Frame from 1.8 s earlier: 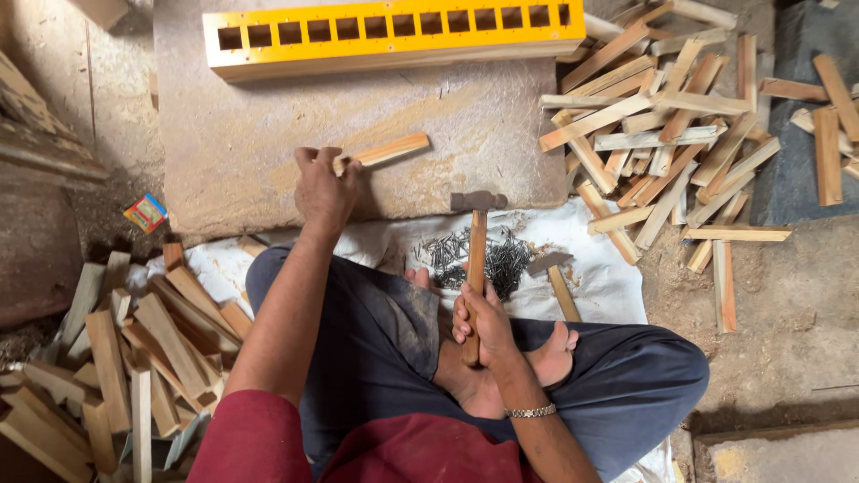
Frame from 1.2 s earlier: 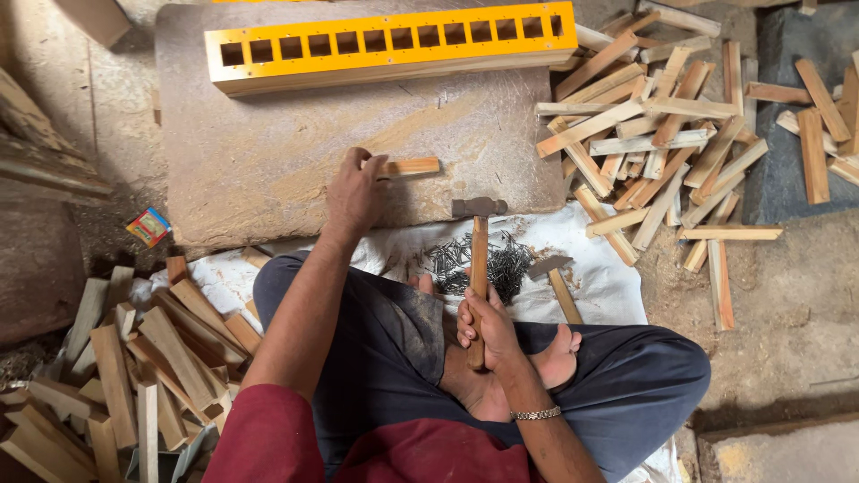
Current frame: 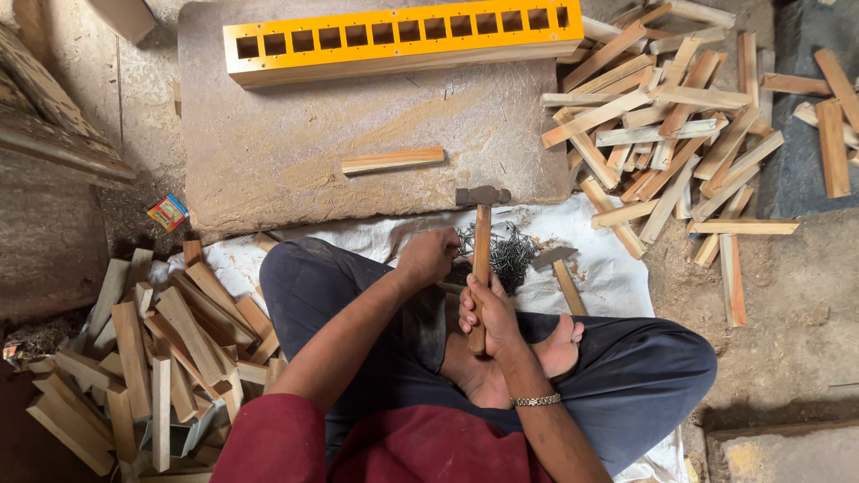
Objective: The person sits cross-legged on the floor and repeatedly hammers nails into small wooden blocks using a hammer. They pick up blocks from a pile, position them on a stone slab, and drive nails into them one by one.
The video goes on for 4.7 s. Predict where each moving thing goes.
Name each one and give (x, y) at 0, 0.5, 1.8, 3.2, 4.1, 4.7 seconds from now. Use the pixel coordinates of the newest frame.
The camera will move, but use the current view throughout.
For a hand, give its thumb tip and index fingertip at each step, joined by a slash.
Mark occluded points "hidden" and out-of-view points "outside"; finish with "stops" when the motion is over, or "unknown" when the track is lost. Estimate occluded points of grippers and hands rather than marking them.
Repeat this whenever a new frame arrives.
ball-peen hammer with wooden handle: (481, 255) (480, 258) (480, 263) (510, 176) (488, 251) (487, 251)
left hand: (449, 248)/(453, 248) (432, 220)/(441, 207) (435, 156)/(439, 155) (429, 163)/(417, 118) (424, 161)/(453, 124) (366, 170)/(345, 155)
right hand: (472, 278)/(469, 259) (470, 280)/(467, 263) (470, 288)/(467, 269) (487, 235)/(514, 202) (477, 272)/(477, 273) (479, 270)/(475, 266)

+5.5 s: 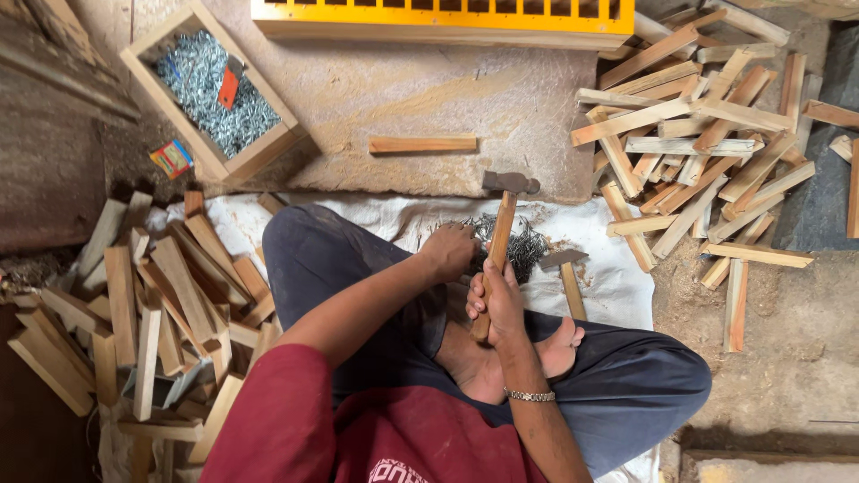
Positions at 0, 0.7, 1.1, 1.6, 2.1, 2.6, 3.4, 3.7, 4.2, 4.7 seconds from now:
ball-peen hammer with wooden handle: (501, 241) (498, 244) (495, 243) (493, 245) (493, 246) (493, 246) (538, 163) (496, 185) (495, 255) (485, 250)
orange-streaked wooden block: (423, 144) (423, 144) (423, 144) (423, 144) (416, 152) (414, 153) (420, 153) (420, 153) (418, 151) (476, 170)
left hand: (469, 261)/(472, 250) (470, 222)/(468, 219) (449, 207)/(442, 196) (450, 140)/(452, 142) (457, 139)/(463, 138) (466, 147)/(466, 143) (459, 152)/(450, 102) (452, 154)/(453, 105) (455, 146)/(455, 104) (473, 180)/(481, 140)
right hand: (489, 261)/(485, 245) (487, 263)/(484, 248) (482, 263)/(478, 250) (481, 266)/(479, 250) (480, 270)/(478, 252) (478, 270)/(477, 264) (516, 222)/(547, 197) (486, 220)/(510, 199) (483, 274)/(480, 267) (472, 268)/(468, 260)

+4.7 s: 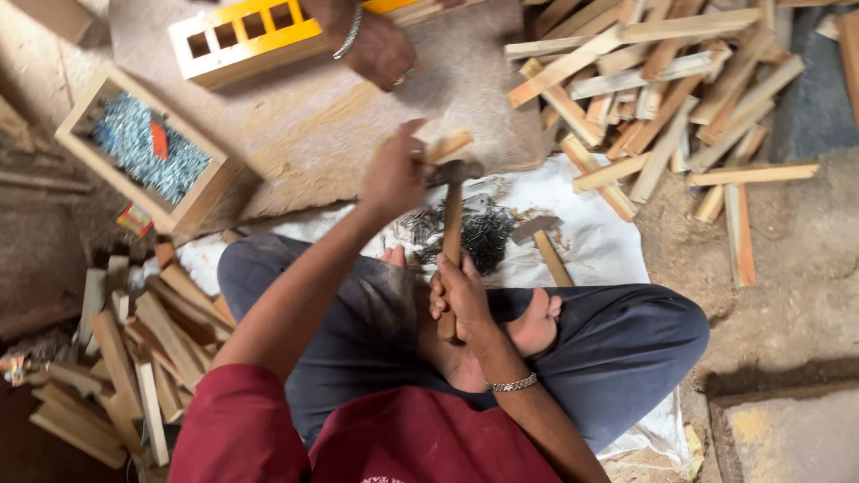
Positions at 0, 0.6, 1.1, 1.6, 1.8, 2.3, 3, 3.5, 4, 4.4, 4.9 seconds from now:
ball-peen hammer with wooden handle: (452, 235) (464, 235) (468, 225) (463, 234) stops
orange-streaked wooden block: (432, 153) (661, 141) stops
pale wooden block: hidden hidden hidden (168, 317) (182, 212) (366, 169) (369, 172) (370, 165) (354, 171) stops
left hand: (423, 166)/(419, 123) (450, 208)/(449, 179) (183, 293)/(133, 291) (155, 282)/(132, 269) (194, 225)/(176, 198) (400, 170)/(404, 154) (357, 168)/(362, 165) (364, 174)/(366, 158) (374, 207)/(368, 189) (369, 250)/(367, 242) (445, 251)/(449, 245)
right hand: (441, 256)/(440, 248) (453, 259)/(451, 254) (460, 246)/(454, 239) (454, 253)/(448, 245) stops

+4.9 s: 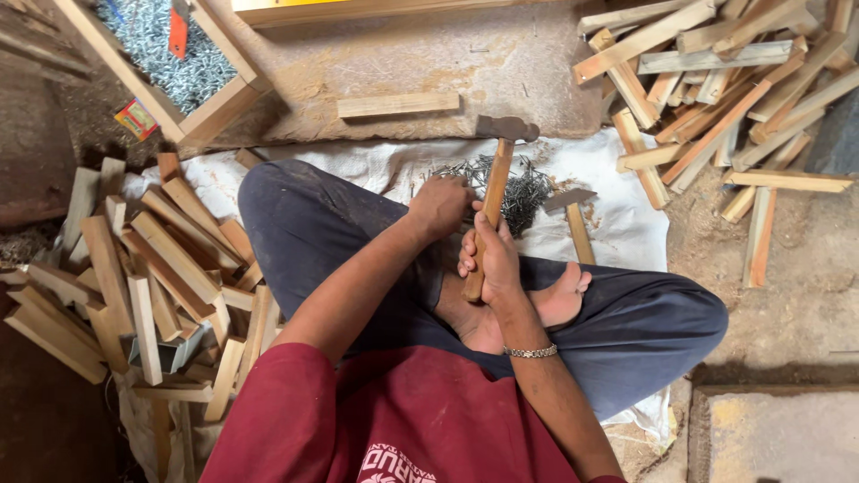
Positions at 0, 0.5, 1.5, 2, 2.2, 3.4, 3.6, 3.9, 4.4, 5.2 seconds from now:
ball-peen hammer with wooden handle: (494, 195) (493, 195) (482, 196) (478, 206) (486, 195) (488, 196) (488, 196) (488, 197) (488, 200) (502, 151)
left hand: (465, 211)/(470, 206) (466, 204)/(468, 200) (458, 197)/(461, 187) (456, 198)/(454, 196) (458, 196)/(458, 186) (450, 165)/(450, 153) (450, 150)/(451, 144) (439, 102)/(444, 92) (442, 102)/(446, 93) (454, 112)/(432, 58)
right hand: (483, 215)/(476, 204) (481, 215)/(473, 204) (467, 215)/(460, 205) (462, 215)/(461, 221) (467, 219)/(463, 216) (473, 216)/(466, 206) (473, 217)/(468, 206) (472, 219)/(466, 209) (474, 224)/(466, 213) (483, 207)/(517, 169)

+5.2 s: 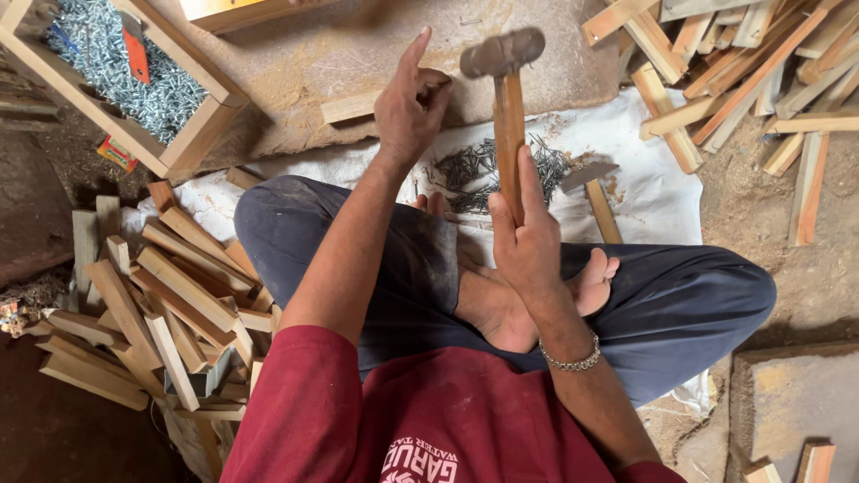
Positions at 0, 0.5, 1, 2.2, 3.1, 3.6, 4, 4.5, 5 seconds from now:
ball-peen hammer with wooden handle: (510, 134) (518, 104) (514, 101) (513, 184) stops
pale wooden block: (383, 101) (383, 101) (384, 102) (410, 102) (417, 92) stops
left hand: (451, 89)/(419, 32) (456, 86)/(418, 26) (449, 84)/(414, 24) (364, 67)/(349, 74) (444, 120)/(449, 99) (470, 188)/(477, 178) (473, 187)/(479, 183) (482, 162)/(477, 157) (453, 121)/(454, 115)
right hand: (495, 199)/(529, 153) (500, 187)/(530, 140) (502, 184)/(527, 139) (498, 217)/(525, 173) (502, 212)/(529, 171) (506, 209)/(533, 167) (507, 208)/(534, 167) (505, 209)/(532, 168) (501, 213)/(528, 171)

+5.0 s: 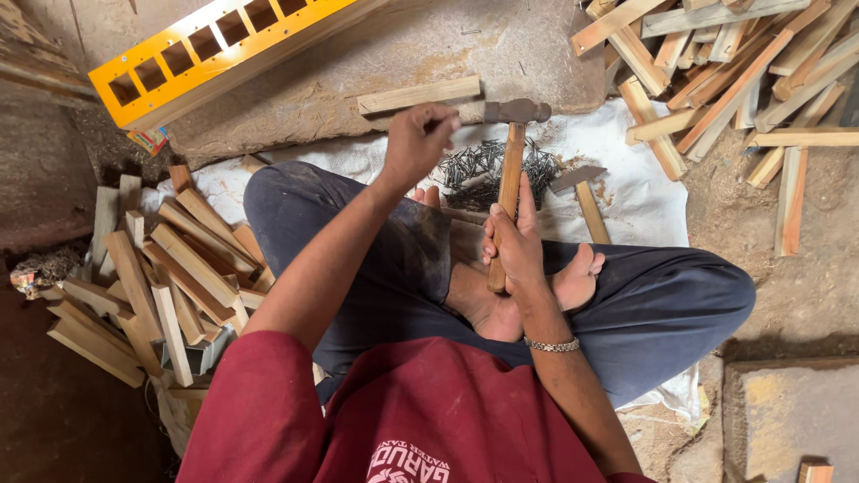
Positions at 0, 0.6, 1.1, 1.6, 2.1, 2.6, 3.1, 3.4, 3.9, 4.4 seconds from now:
ball-peen hammer with wooden handle: (510, 182) (510, 181) (510, 180) (512, 119) (524, 113) (495, 125) (572, 196) (543, 211) stops
pale wooden block: (419, 95) (415, 100) (415, 100) (414, 100) (412, 99) (412, 99) (413, 99) (482, 56) outside hidden
left hand: (453, 126)/(455, 121) (465, 80)/(473, 73) (476, 82)/(478, 76) (479, 91)/(464, 33) (461, 93)/(448, 29) (456, 92)/(446, 27) (430, 111)/(435, 77) (472, 74)/(474, 49) outside (658, 15)/outside

